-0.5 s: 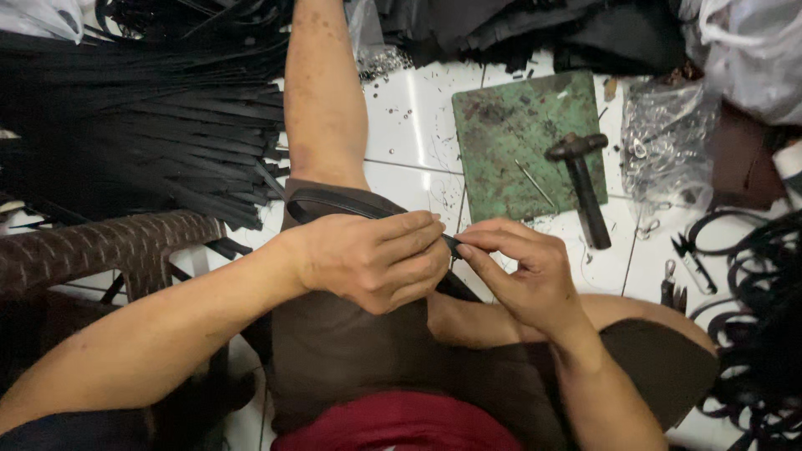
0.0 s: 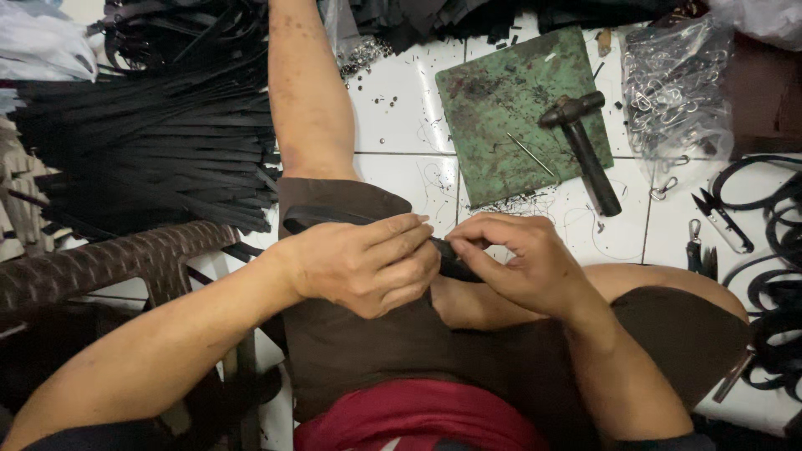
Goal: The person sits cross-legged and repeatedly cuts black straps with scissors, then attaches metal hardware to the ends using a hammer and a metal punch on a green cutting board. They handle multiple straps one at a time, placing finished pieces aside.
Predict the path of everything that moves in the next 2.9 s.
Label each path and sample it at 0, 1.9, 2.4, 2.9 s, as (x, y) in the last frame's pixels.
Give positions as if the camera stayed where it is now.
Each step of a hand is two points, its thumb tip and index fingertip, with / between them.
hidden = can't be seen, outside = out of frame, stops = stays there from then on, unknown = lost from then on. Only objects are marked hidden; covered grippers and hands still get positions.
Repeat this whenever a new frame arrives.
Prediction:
right hand: (457, 247)/(448, 243) (487, 163)/(499, 135) (506, 173)/(517, 148) (520, 203)/(520, 189)

